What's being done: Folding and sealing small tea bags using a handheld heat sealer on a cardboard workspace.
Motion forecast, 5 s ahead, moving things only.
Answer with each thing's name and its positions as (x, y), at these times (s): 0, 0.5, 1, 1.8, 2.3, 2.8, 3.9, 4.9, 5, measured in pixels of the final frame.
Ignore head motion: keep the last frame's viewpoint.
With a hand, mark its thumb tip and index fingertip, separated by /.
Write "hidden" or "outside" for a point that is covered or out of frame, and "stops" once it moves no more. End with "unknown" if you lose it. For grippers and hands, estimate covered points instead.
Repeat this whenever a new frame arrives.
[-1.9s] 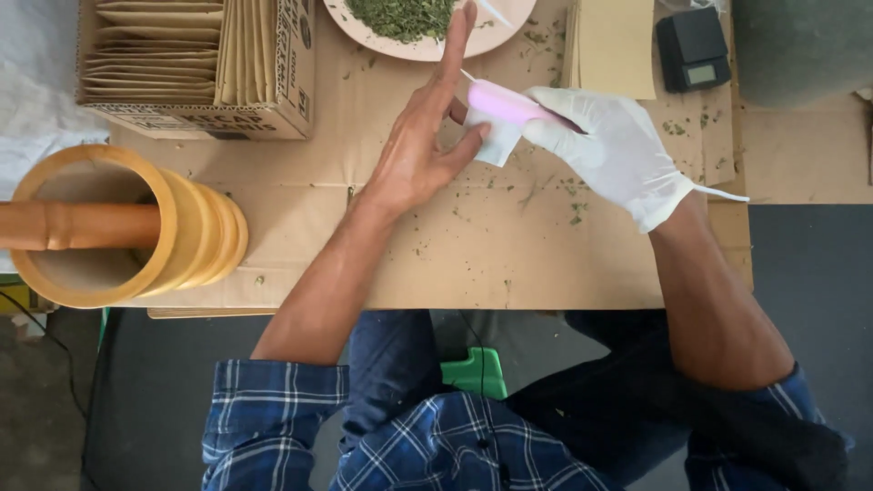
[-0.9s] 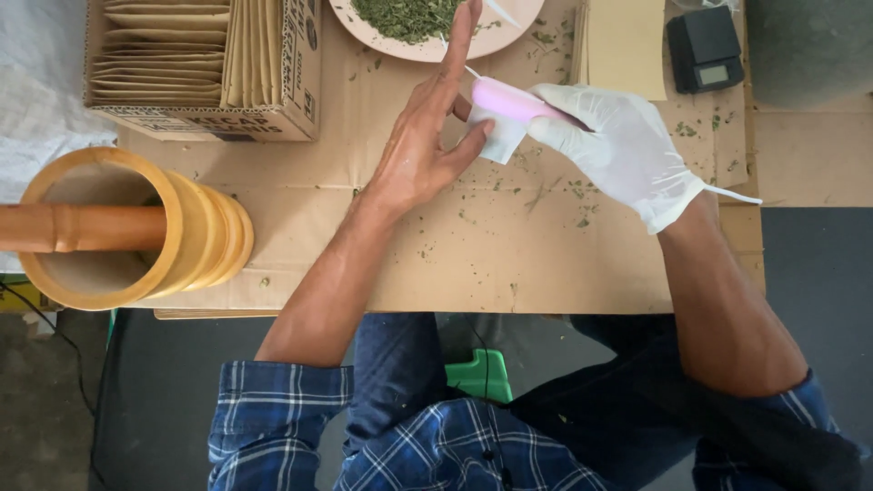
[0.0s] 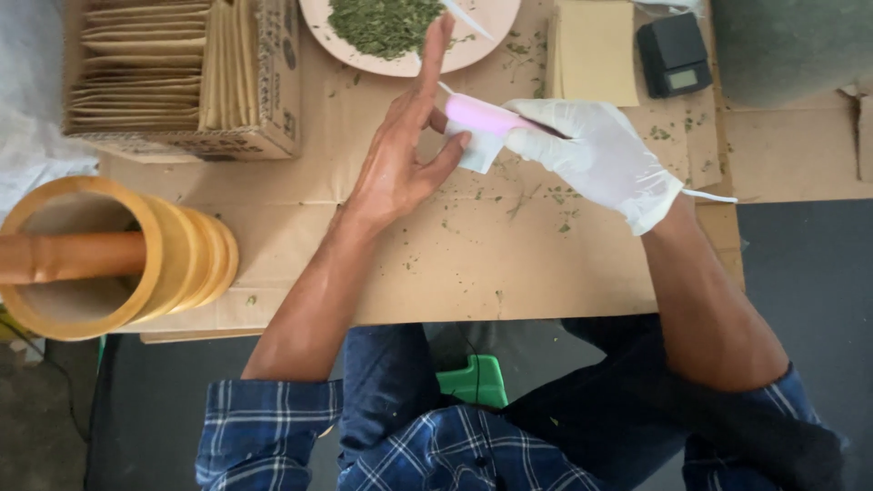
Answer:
left hand: (467, 133)/(428, 30) (460, 137)/(428, 31) (459, 140)/(430, 29) (457, 141)/(423, 29) stops

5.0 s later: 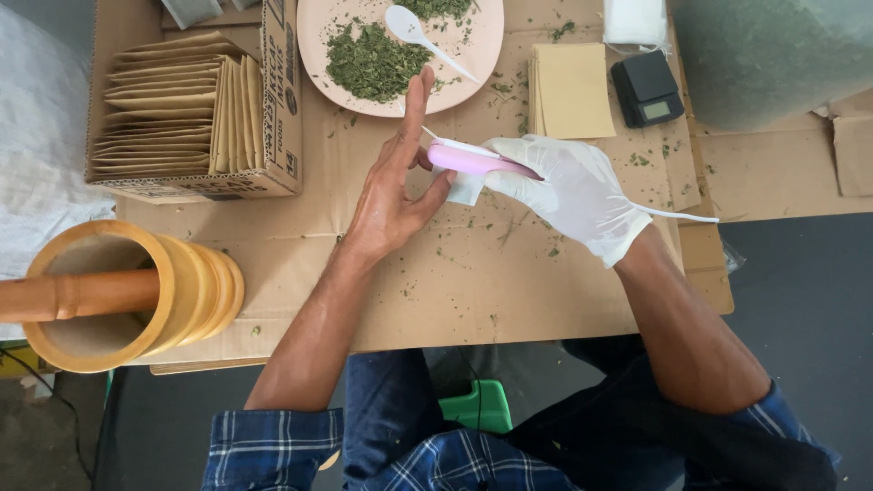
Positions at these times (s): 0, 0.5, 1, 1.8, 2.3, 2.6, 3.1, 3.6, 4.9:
pink handheld heat sealer: (486, 161) (490, 162) (490, 163) (486, 156) (490, 158) (493, 162) (550, 149) (535, 189) (522, 197)
white tea bag: (465, 183) (467, 184) (467, 186) (464, 182) (466, 183) (462, 183) (438, 152) (432, 147) (427, 145)
left hand: (443, 178)/(409, 83) (450, 176)/(415, 83) (452, 176)/(415, 83) (449, 169)/(402, 76) (447, 171)/(404, 79) (445, 174)/(402, 78) (425, 152)/(364, 70) (421, 144)/(358, 63) (415, 150)/(358, 54)
right hand: (490, 171)/(486, 151) (491, 172)/(481, 154) (492, 172)/(479, 156) (488, 167)/(484, 149) (486, 168)/(476, 152) (495, 179)/(496, 133) (536, 174)/(526, 136) (518, 207)/(532, 153) (586, 139)/(585, 128)

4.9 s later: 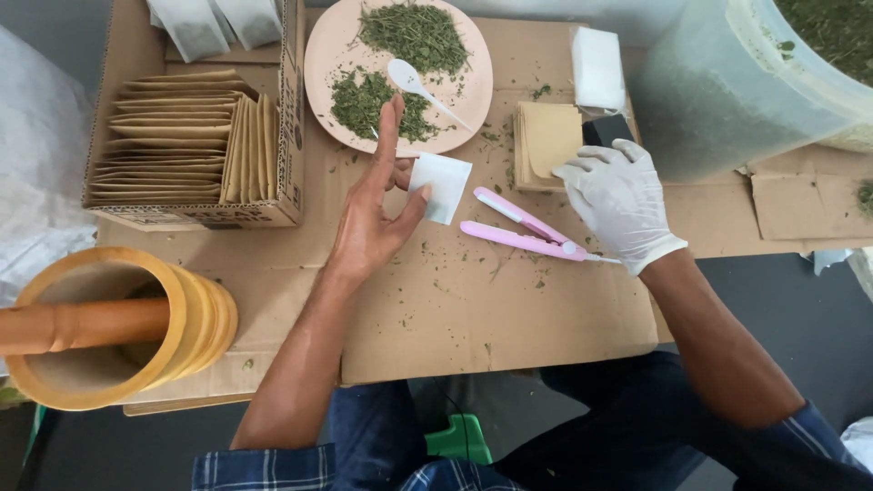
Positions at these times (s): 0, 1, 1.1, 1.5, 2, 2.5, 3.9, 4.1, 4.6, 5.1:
white tea bag: (439, 187) (452, 203) (460, 210) (475, 231) (488, 221) (502, 206) (519, 256) (516, 263) (520, 256) (530, 257)
brown paper envelope: (554, 138) (507, 179) (491, 209) (442, 266) (456, 263) (471, 242) (500, 232) (497, 233) (497, 245) (503, 245)
left hand: (425, 191)/(386, 106) (433, 204)/(390, 109) (444, 213)/(409, 115) (458, 233)/(452, 138) (466, 237)/(445, 127) (452, 225)/(413, 117) (498, 259)/(513, 208) (497, 268)/(519, 194) (480, 278)/(520, 191) (490, 278)/(527, 206)
right hand: (565, 186)/(564, 176) (546, 179)/(537, 161) (518, 199)/(507, 187) (496, 221)/(479, 210) (495, 212)/(493, 189) (516, 204)/(508, 189) (505, 220)/(505, 240) (504, 232)/(500, 229) (502, 242)/(501, 230) (511, 248)/(527, 252)

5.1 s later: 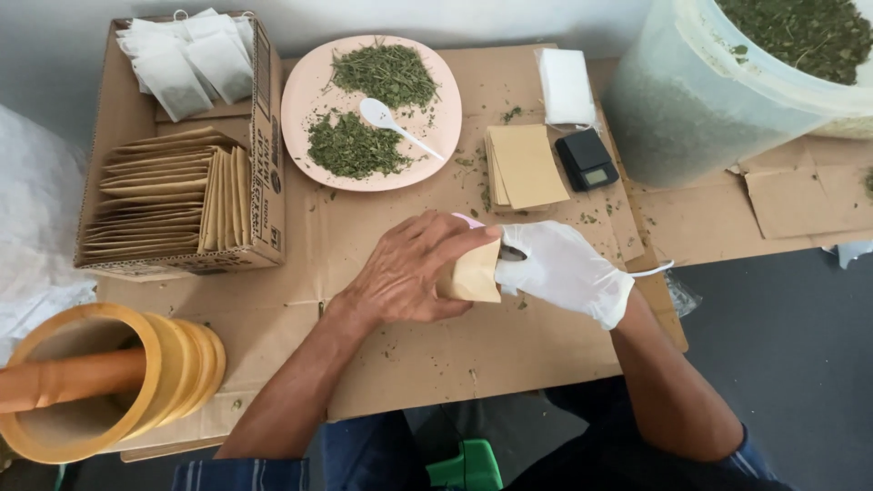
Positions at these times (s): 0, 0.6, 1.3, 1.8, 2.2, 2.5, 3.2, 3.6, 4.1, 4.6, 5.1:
white tea bag: (505, 280) hidden hidden hidden hidden (508, 220) (489, 220) (482, 216) (480, 215) (466, 210) (472, 216)
brown paper envelope: (473, 270) (477, 279) (474, 278) (468, 274) (464, 269) (445, 253) (451, 253) (450, 250) (450, 245) (444, 231) (446, 232)
left hand: (468, 302)/(494, 230) (480, 305)/(501, 240) (485, 304)/(493, 242) (488, 303)/(490, 242) (482, 297)/(475, 240) (465, 283)/(448, 215) (477, 293)/(451, 211) (477, 291)/(447, 209) (479, 283)/(444, 202) (465, 267)/(428, 195) (473, 258)/(433, 184)
right hand: (484, 272)/(502, 274) (485, 274)/(493, 266) (464, 274)/(462, 255) (465, 249)/(463, 237) (478, 265)/(474, 240) (520, 231)/(511, 202) (489, 225)/(481, 205) (488, 218)/(483, 206) (470, 238)/(474, 209) (463, 235)/(456, 215) (461, 236)/(470, 184)

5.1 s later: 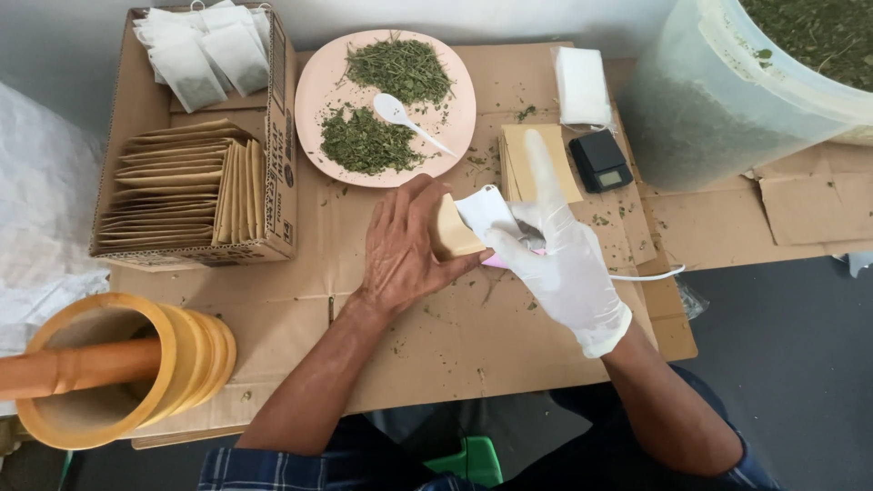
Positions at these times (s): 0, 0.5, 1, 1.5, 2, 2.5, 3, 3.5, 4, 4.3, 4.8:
white tea bag: (486, 215) (489, 222) (484, 226) (478, 229) (468, 238) (468, 240) (468, 243) (467, 252) (477, 236) stops
left hand: (483, 257)/(446, 182) (485, 253)/(452, 193) (488, 249)/(454, 191) (484, 251)/(449, 200) (475, 238)/(444, 212) (473, 246)/(451, 218) (468, 247)/(451, 222) (473, 252)/(463, 221) (476, 248)/(456, 218) (475, 253)/(460, 221) (470, 246)/(460, 213)
right hand: (474, 236)/(485, 184) (467, 242)/(480, 213) (474, 241)/(474, 228) (473, 244)/(480, 228) (471, 247)/(463, 232) (476, 253)/(455, 229) (474, 257)/(451, 228) (477, 265)/(453, 227) (472, 245)/(462, 221) (466, 251)/(456, 226) (453, 272)/(442, 245)

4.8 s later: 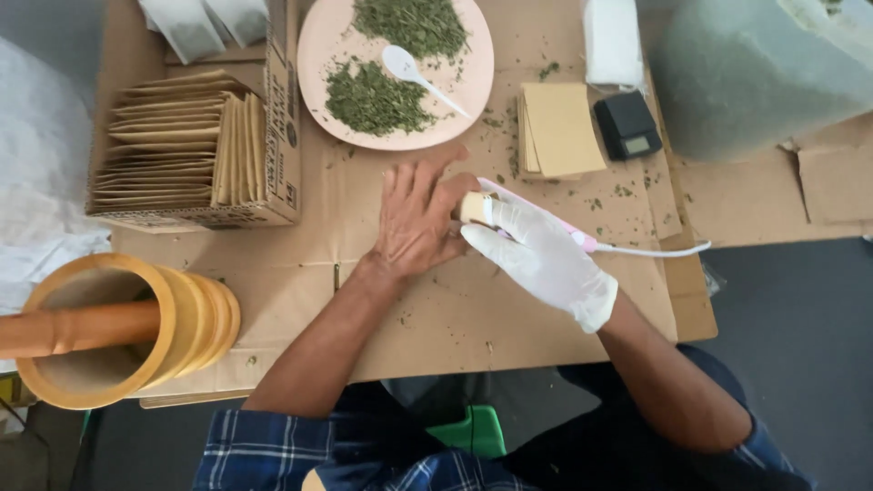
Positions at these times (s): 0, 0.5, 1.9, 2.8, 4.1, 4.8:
brown paper envelope: (472, 207) (472, 216) (468, 219) (482, 225) (446, 192) (464, 233)
left hand: (483, 216)/(474, 181) (479, 213)/(480, 191) (456, 207)/(482, 183) (478, 245)/(493, 211) (443, 214)/(441, 182) (455, 242)/(469, 199)
right hand: (464, 243)/(454, 215) (457, 239)/(454, 220) (492, 260)/(478, 221) (499, 249)/(469, 229) (511, 221)/(539, 162) (497, 235)/(511, 228)

